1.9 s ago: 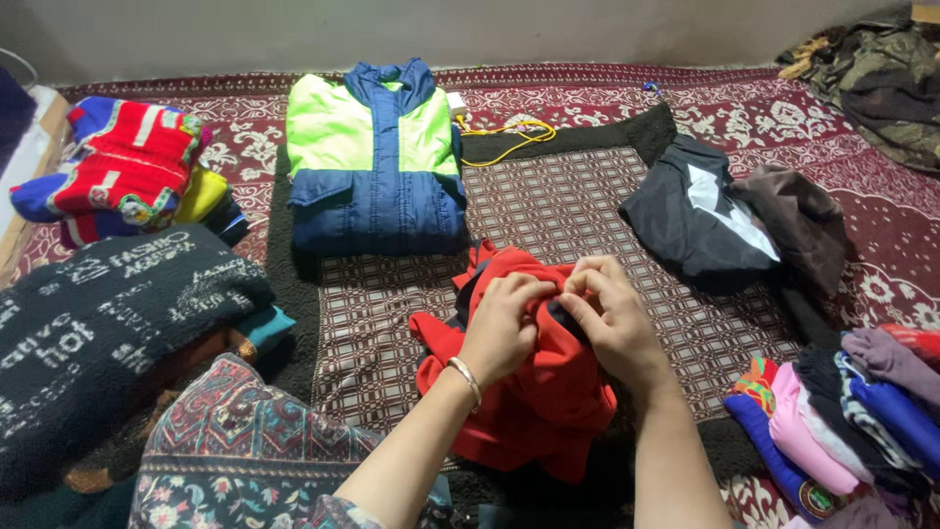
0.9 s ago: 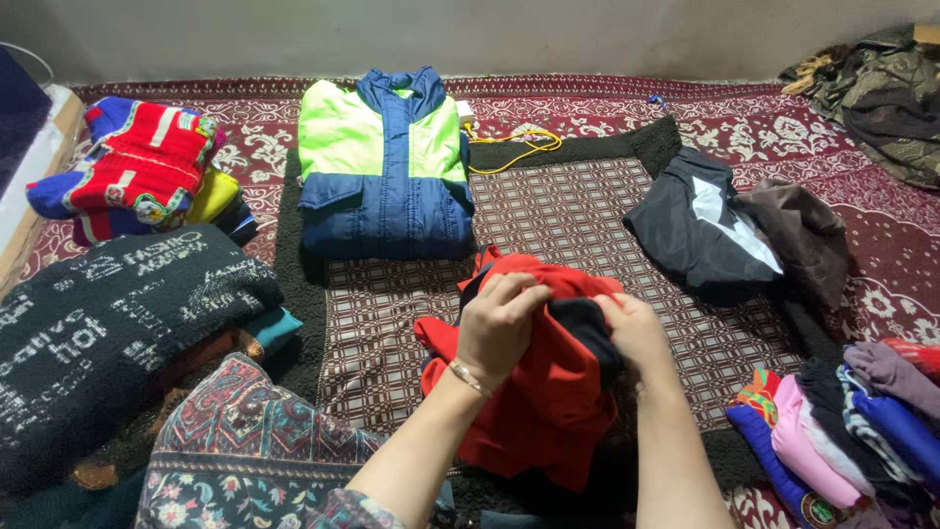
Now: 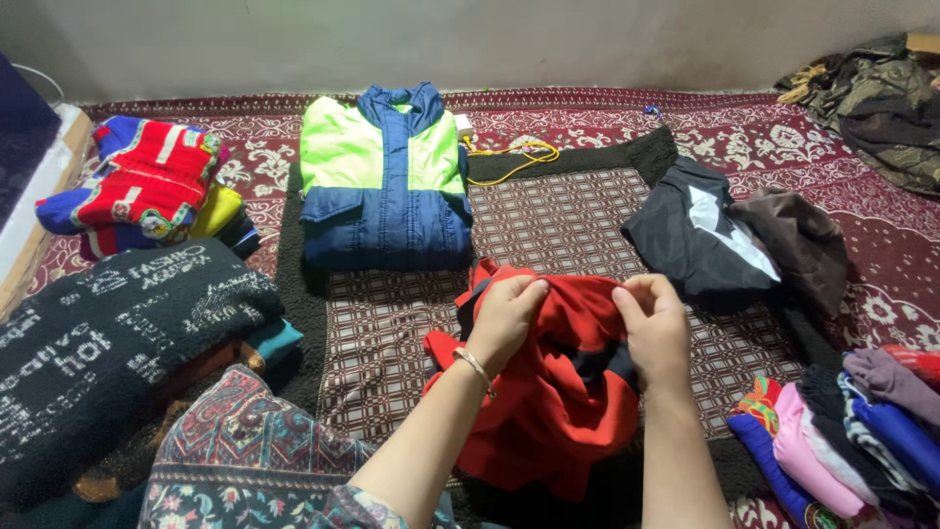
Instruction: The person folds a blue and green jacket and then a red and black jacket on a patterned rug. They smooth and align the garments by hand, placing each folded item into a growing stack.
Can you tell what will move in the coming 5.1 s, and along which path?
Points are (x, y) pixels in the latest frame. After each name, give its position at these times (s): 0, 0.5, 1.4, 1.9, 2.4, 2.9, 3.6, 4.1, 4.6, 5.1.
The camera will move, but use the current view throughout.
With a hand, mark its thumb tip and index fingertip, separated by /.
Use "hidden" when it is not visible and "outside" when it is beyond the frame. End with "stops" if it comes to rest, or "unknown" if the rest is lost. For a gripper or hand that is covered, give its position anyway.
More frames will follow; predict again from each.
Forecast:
red and black jacket: (540, 382) (533, 385) (548, 374) (550, 379) (540, 361) (537, 381) (537, 381) (533, 374) (546, 381) (535, 376)
left hand: (546, 283)/(541, 306) (557, 268)/(557, 291) (510, 302)/(531, 275) (510, 290)/(518, 287) (384, 295)/(391, 290) (564, 275)/(564, 282) (556, 310)/(550, 282) (456, 239)/(460, 262) (571, 298)/(563, 302) (520, 242)/(525, 255)
right hand: (616, 284)/(619, 279) (562, 328)/(562, 327) (603, 320)/(587, 291) (619, 325)/(602, 296) (810, 296)/(803, 308) (561, 312)/(560, 303) (592, 293)/(587, 298) (632, 302)/(624, 304) (629, 291)/(629, 295) (613, 343)/(611, 331)

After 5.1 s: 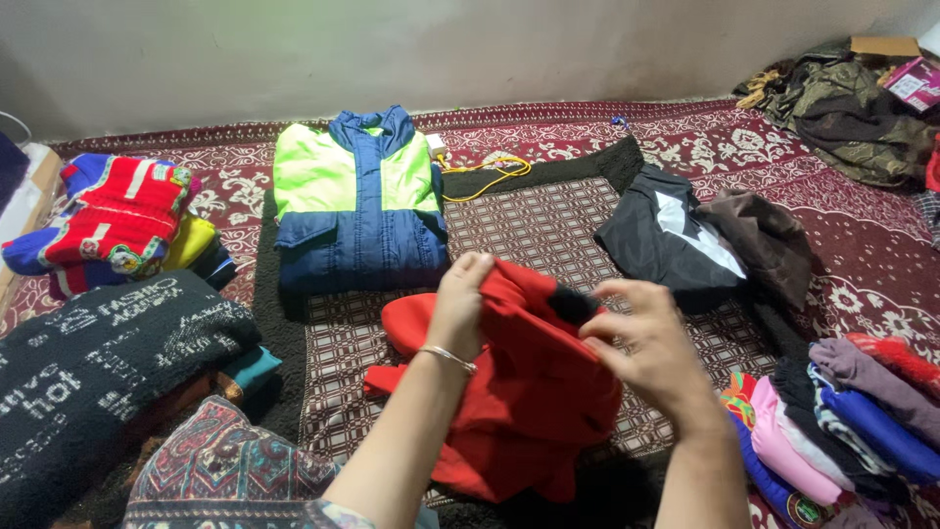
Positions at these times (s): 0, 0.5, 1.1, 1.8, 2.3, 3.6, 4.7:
red and black jacket: (514, 385) (518, 393) (520, 396) (531, 381) (521, 359) (527, 388) (525, 388)
left hand: (495, 254)/(499, 266) (549, 284)/(547, 299) (555, 290)/(551, 304) (504, 309)/(504, 307) (441, 268)/(438, 265) (537, 325)/(523, 307) (537, 324)/(536, 329)
right hand: (587, 348)/(584, 336) (566, 335)/(554, 327) (585, 344)/(584, 355) (621, 310)/(619, 301) (741, 277)/(739, 281) (562, 324)/(567, 291) (566, 320)/(565, 316)

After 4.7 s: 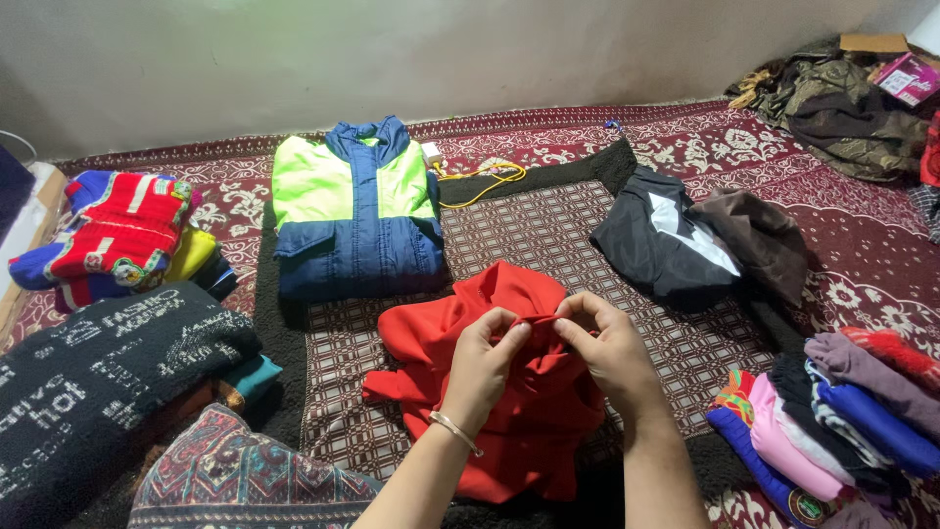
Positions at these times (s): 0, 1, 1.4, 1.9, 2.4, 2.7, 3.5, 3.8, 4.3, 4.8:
red and black jacket: (517, 391) (517, 390) (520, 385) (514, 379) (526, 396) (526, 398) (515, 400) (507, 393) (480, 377) (483, 376)
left hand: (527, 327)/(527, 332) (487, 310)/(500, 295) (518, 331)/(510, 322) (490, 291)/(474, 286) (553, 317)/(552, 299) (547, 316)/(546, 313) (542, 327)/(521, 313) (503, 338)/(490, 328) (535, 301)/(550, 297) (560, 311)/(555, 304)
right hand: (555, 322)/(554, 319) (555, 331)/(554, 320) (580, 310)/(577, 314) (623, 288)/(612, 287) (602, 290)/(591, 290) (601, 302)/(590, 298) (551, 323)/(556, 317) (526, 335)/(534, 334) (606, 307)/(598, 309) (590, 323)/(594, 313)

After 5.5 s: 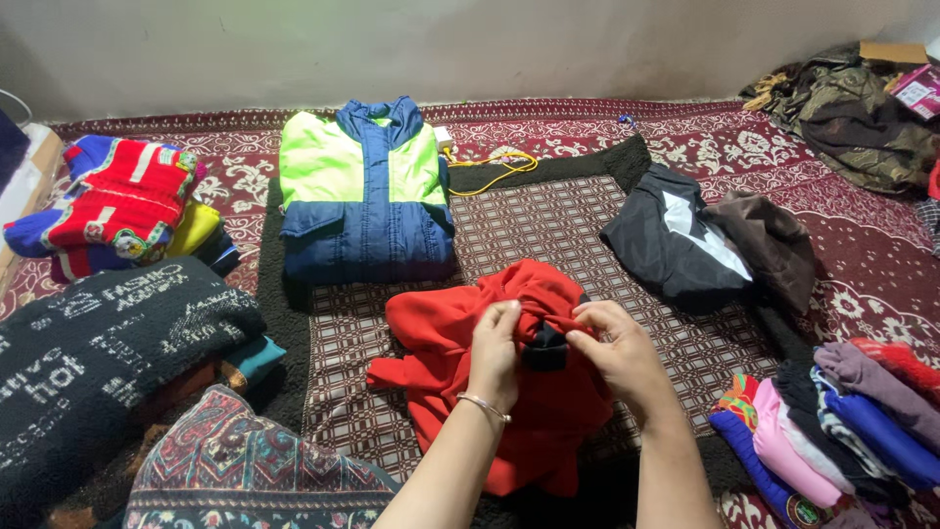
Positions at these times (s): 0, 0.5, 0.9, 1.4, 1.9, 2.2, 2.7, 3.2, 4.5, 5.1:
left hand: (516, 297)/(524, 297) (544, 331)/(538, 316) (517, 309)/(520, 328) (526, 313)/(523, 331) (513, 346)/(526, 316) (500, 323)/(504, 318) (468, 306)/(470, 303) (567, 307)/(555, 301) (587, 317)/(554, 307) (544, 283)/(559, 272)
right hand: (570, 337)/(574, 331) (578, 337)/(573, 328) (585, 355)/(577, 348) (552, 357)/(553, 339) (586, 323)/(592, 322) (638, 307)/(638, 305) (729, 291)/(722, 287) (599, 304)/(600, 302) (606, 312)/(602, 310) (620, 316)/(598, 326)

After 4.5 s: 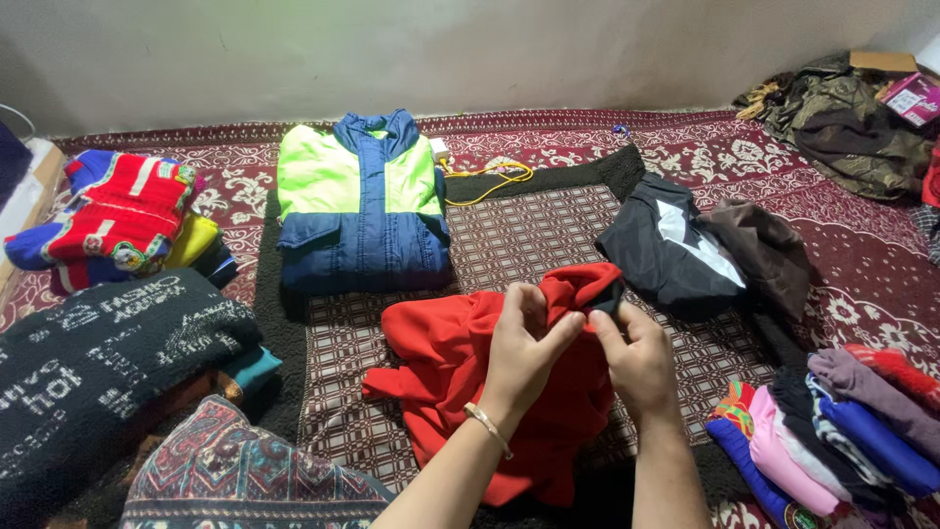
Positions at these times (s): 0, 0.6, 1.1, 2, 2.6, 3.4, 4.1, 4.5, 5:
left hand: (577, 321)/(545, 311) (534, 288)/(549, 276) (562, 296)/(570, 280) (524, 290)/(538, 293) (526, 292)/(524, 290) (527, 296)/(527, 297) (529, 309)/(537, 302) (553, 336)/(552, 323) (531, 310)/(527, 297)
right hand: (596, 315)/(592, 313) (610, 319)/(588, 329) (592, 325)/(589, 292) (590, 314)/(572, 302) (613, 299)/(589, 287) (603, 304)/(585, 295) (611, 301)/(608, 292) (580, 309)/(572, 300) (613, 308)/(609, 298)

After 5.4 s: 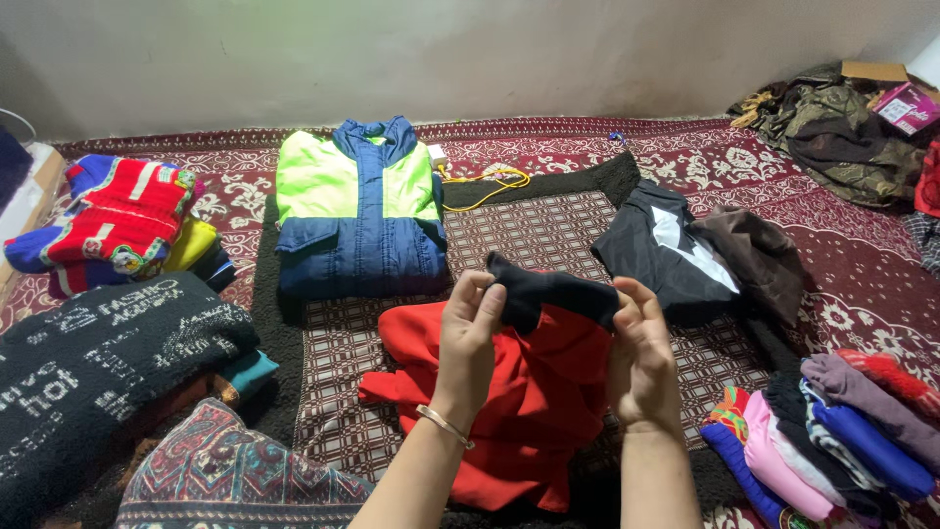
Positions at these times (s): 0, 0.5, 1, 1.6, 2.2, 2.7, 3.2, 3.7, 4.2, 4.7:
red and black jacket: (511, 388) (508, 383) (519, 398) (494, 353) (487, 363) (495, 326) (559, 248) (518, 319) (525, 320) (530, 315)
left hand: (502, 286)/(505, 292) (458, 272)/(453, 251) (516, 357)/(520, 330) (406, 212)/(386, 191) (517, 289)/(523, 264) (513, 231)/(513, 208) (434, 204)/(453, 186) (450, 309)/(453, 302) (526, 339)/(512, 348) (491, 274)/(494, 252)
right hand: (617, 313)/(620, 282) (619, 303)/(606, 321) (583, 321)/(578, 316) (583, 335)/(573, 315) (531, 371)/(547, 303) (524, 351)/(536, 332) (666, 303)/(687, 283) (551, 365)/(545, 349) (552, 360)/(549, 345) (554, 371)/(544, 354)

